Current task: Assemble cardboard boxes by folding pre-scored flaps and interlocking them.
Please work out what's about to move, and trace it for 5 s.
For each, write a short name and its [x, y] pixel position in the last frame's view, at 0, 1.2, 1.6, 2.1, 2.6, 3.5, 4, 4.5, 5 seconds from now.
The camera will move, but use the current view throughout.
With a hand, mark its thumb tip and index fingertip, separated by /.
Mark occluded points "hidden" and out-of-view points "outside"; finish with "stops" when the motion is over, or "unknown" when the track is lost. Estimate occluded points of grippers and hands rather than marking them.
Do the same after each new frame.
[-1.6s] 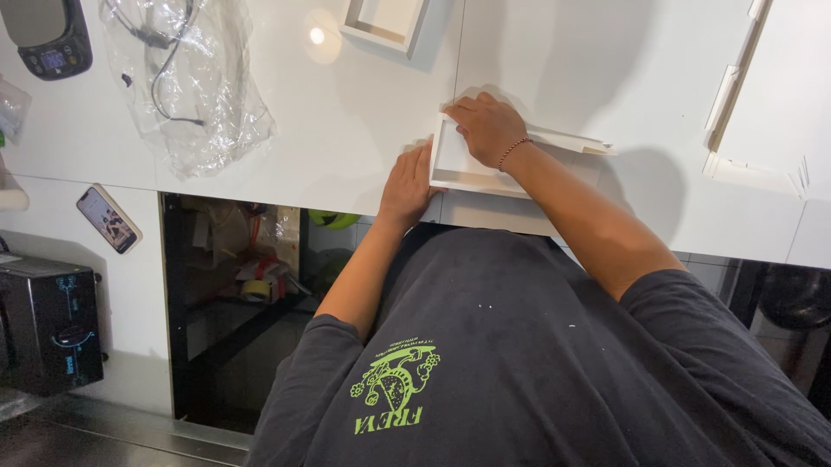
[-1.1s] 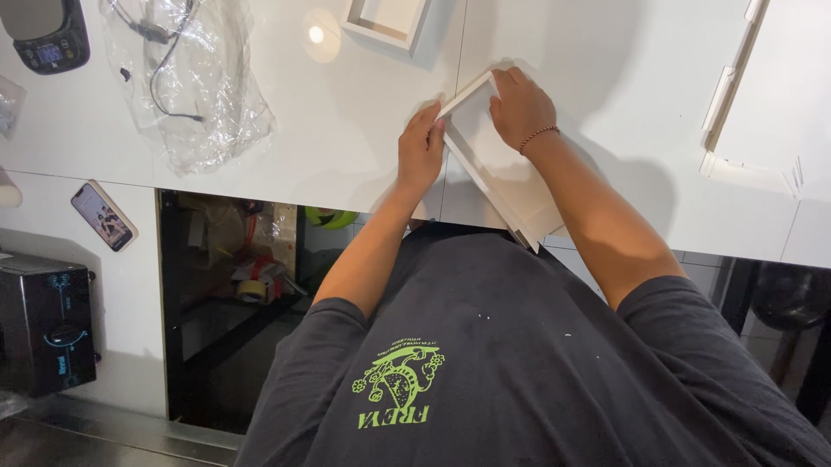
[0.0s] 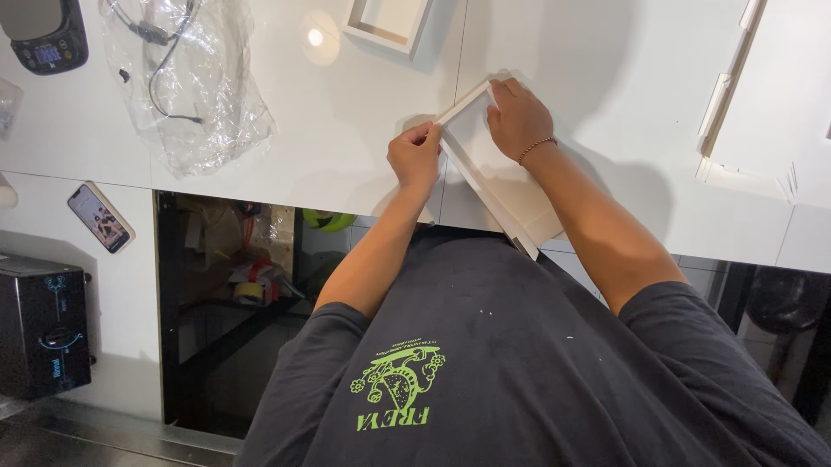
white cardboard box tray: [504, 169] [502, 162] [509, 142] [529, 99] [524, 93] [485, 162] [499, 169] stops
left hand: [436, 127]/[435, 125] [432, 132]/[433, 133] [409, 165]/[405, 160] [507, 147]/[479, 107] [501, 191]/[518, 175] [498, 108]/[509, 84] [489, 100]/[488, 80] [479, 108]/[479, 85] [481, 109]/[489, 105]
right hand: [495, 108]/[491, 85] [477, 82]/[499, 107] [560, 118]/[575, 82] [586, 153]/[592, 147] [588, 180]/[569, 154] [541, 152]/[559, 144] [550, 111]/[541, 97] [536, 124]/[526, 123] [532, 125]/[524, 118]

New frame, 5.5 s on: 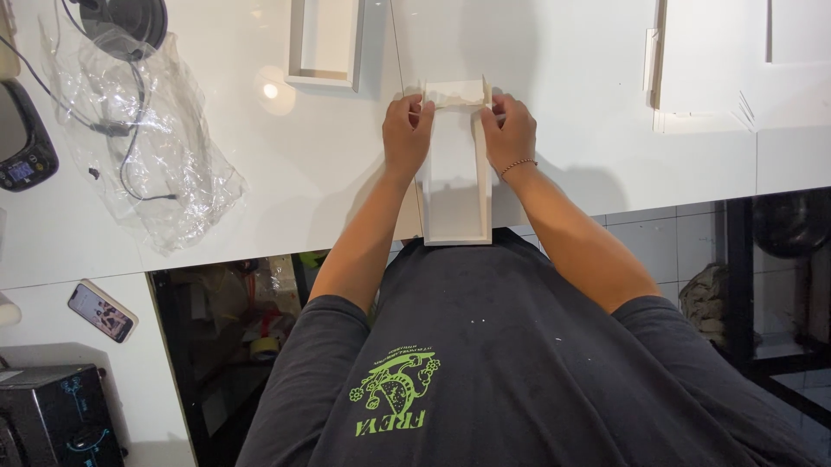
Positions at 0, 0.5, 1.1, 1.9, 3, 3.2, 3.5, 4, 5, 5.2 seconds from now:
white cardboard box tray: [457, 171] [459, 164] [455, 178] [456, 175] [464, 148] [501, 128] [518, 93] [480, 89] stops
left hand: [428, 104]/[419, 100] [419, 105]/[411, 89] [450, 109]/[434, 99] [435, 110]/[390, 101] [408, 101]/[407, 102] [432, 141]/[424, 132] [406, 186]/[410, 170] [463, 180]/[456, 184] [465, 185]/[460, 174] [470, 178]/[461, 183]
right hand: [487, 107]/[494, 100] [499, 102]/[495, 111] [481, 101]/[484, 111] [459, 116]/[461, 113] [443, 93]/[452, 36] [460, 178]/[452, 136] [494, 160]/[495, 160] [488, 194]/[490, 183] [491, 183]/[513, 166] [501, 195]/[507, 162]

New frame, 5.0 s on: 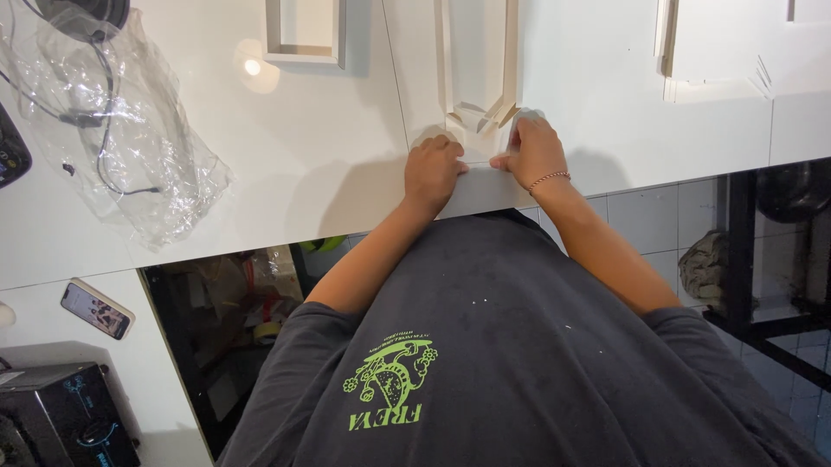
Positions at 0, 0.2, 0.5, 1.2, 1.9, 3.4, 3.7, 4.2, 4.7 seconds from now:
white cardboard box tray: [476, 65] [476, 60] [475, 70] [476, 71] [476, 69] [461, 55] [464, 57] [464, 52] [462, 40]
left hand: [464, 167]/[458, 155] [469, 161]/[460, 167] [473, 173]/[459, 164] [465, 160]/[457, 169] [454, 162]/[455, 149] [458, 139]/[470, 130] [445, 148]/[468, 130] [447, 151]/[467, 133] [459, 136]/[454, 111]
right hand: [491, 164]/[515, 146] [503, 177]/[509, 142] [504, 160]/[509, 161] [509, 154]/[503, 160] [503, 163]/[509, 164] [505, 126]/[497, 124] [517, 145]/[506, 135] [507, 134]/[517, 128] [512, 120]/[498, 103]

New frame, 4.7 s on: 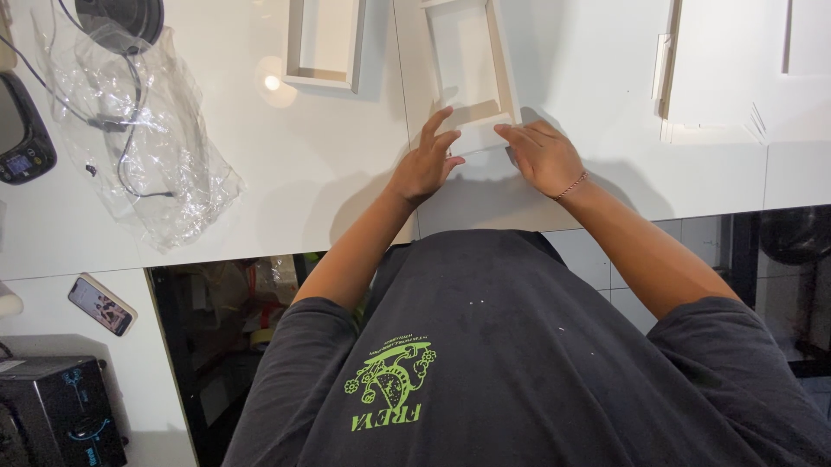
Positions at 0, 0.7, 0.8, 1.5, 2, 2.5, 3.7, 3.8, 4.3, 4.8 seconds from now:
white cardboard box tray: [469, 67] [480, 60] [480, 60] [476, 57] [475, 54] [477, 57] [433, 60] [432, 61] [462, 59] [465, 57]
left hand: [462, 157]/[457, 132] [464, 144]/[467, 137] [464, 140]/[468, 131] [464, 134]/[469, 123] [464, 140]/[465, 120] [465, 135]/[465, 135] [445, 126]/[442, 121] [444, 128]/[442, 121] [472, 129]/[472, 119] [464, 146]/[466, 136]
right hand: [513, 144]/[500, 128] [508, 145]/[501, 131] [505, 144]/[497, 132] [499, 137]/[492, 125] [499, 141]/[491, 119] [491, 135]/[493, 136] [460, 144]/[460, 133] [460, 145]/[459, 132] [489, 147]/[487, 138] [479, 143]/[480, 138]

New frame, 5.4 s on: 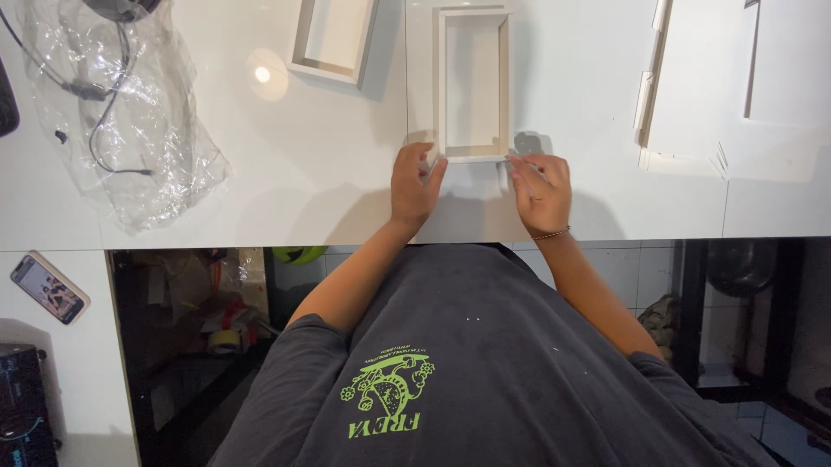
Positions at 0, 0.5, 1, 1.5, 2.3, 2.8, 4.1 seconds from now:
white cardboard box tray: [474, 86] [482, 92] [480, 98] [481, 62] [478, 109] [476, 112] [473, 117]
left hand: [445, 161]/[431, 147] [453, 154]/[446, 147] [490, 198]/[410, 139] [493, 182]/[432, 104] [434, 171]/[412, 79] [439, 189]/[392, 81] [404, 109]/[397, 81]
right hand: [514, 170]/[512, 161] [484, 164]/[481, 156] [528, 77]/[565, 49] [517, 92]/[519, 95] [468, 162]/[450, 74] [494, 139]/[532, 33] [541, 80]/[526, 71]

